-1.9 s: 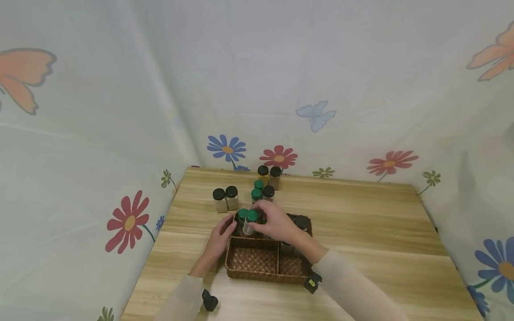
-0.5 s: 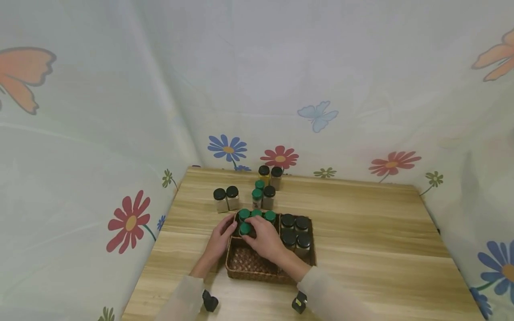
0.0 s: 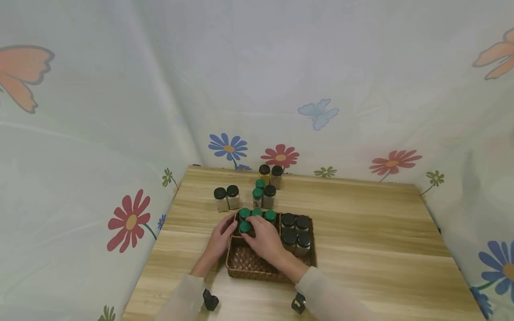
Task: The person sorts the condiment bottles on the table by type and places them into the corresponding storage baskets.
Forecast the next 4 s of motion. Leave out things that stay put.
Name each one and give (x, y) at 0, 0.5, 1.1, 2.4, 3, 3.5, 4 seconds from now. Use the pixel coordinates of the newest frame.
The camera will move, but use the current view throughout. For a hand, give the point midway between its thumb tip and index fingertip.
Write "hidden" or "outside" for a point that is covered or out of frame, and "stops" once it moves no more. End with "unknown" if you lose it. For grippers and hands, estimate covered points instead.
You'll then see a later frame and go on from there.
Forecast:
black-lidded jar of brown spice: (277, 177) (277, 177) (277, 177) (276, 176) (277, 178) (278, 181) (284, 190)
right hand: (239, 225) (239, 227) (255, 208) (272, 175) (273, 176) (270, 177) (278, 188)

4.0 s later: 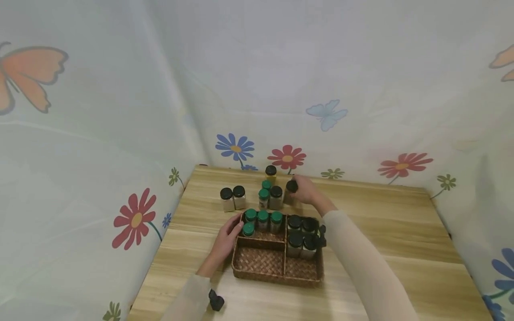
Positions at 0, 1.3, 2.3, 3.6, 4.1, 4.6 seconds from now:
black-lidded jar of brown spice: (291, 191) (325, 209) (326, 228) (310, 252) stops
right hand: (284, 189) (317, 206) (321, 223) (307, 243) stops

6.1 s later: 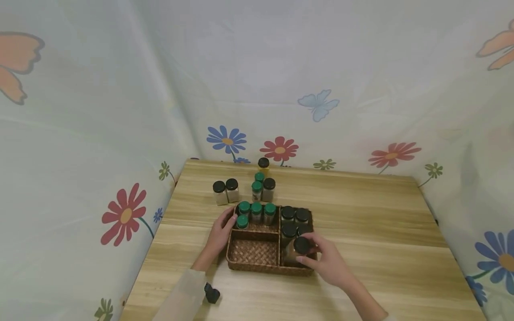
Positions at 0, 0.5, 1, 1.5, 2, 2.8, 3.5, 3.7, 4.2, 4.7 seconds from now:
right hand: (291, 245) (284, 247) (281, 248) (281, 249) (281, 249) (289, 246) (288, 210) (286, 204) (272, 183) (267, 181)

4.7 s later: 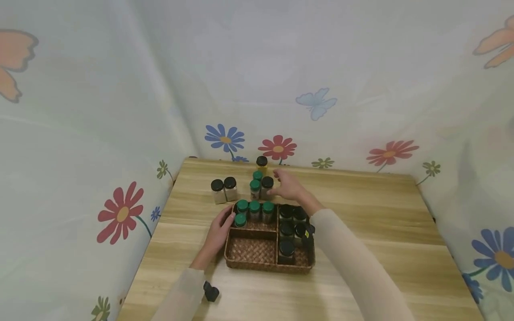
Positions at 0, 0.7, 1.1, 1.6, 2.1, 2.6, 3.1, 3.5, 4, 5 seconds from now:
black-lidded jar of gray spice: (267, 187) (268, 188) (271, 187) (293, 179) (307, 203) (314, 229) (313, 238) (312, 241) (311, 242) (305, 248)
right hand: (265, 180) (262, 186) (266, 187) (290, 177) (306, 201) (312, 226) (310, 236) (307, 239) (306, 240) (299, 245)

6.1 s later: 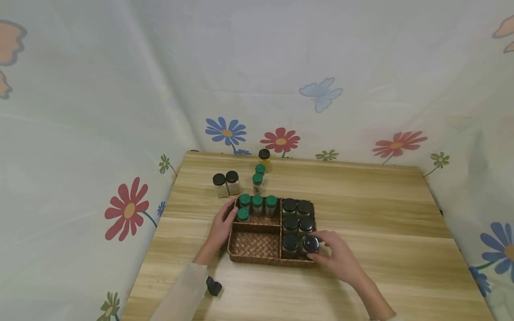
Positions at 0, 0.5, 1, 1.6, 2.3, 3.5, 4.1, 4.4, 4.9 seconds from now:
small green-capped spice bottle: (260, 169) (260, 169) (260, 169) (260, 169) (260, 169) (260, 169) (260, 171) (260, 172) (268, 177)
right hand: (302, 242) (300, 244) (300, 244) (299, 244) (310, 231) (260, 172) (255, 170) (254, 170) (262, 174)

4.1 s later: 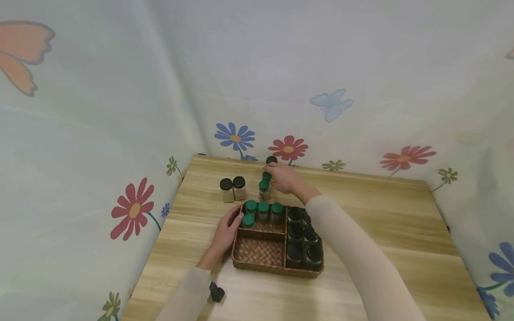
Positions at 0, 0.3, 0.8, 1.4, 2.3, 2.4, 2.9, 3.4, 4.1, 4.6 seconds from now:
small green-capped spice bottle: (267, 177) (267, 178) (274, 183) (287, 186) (267, 218) (266, 218) (263, 220) stops
right hand: (262, 176) (261, 176) (269, 180) (280, 183) (261, 212) (260, 214) (256, 218) stops

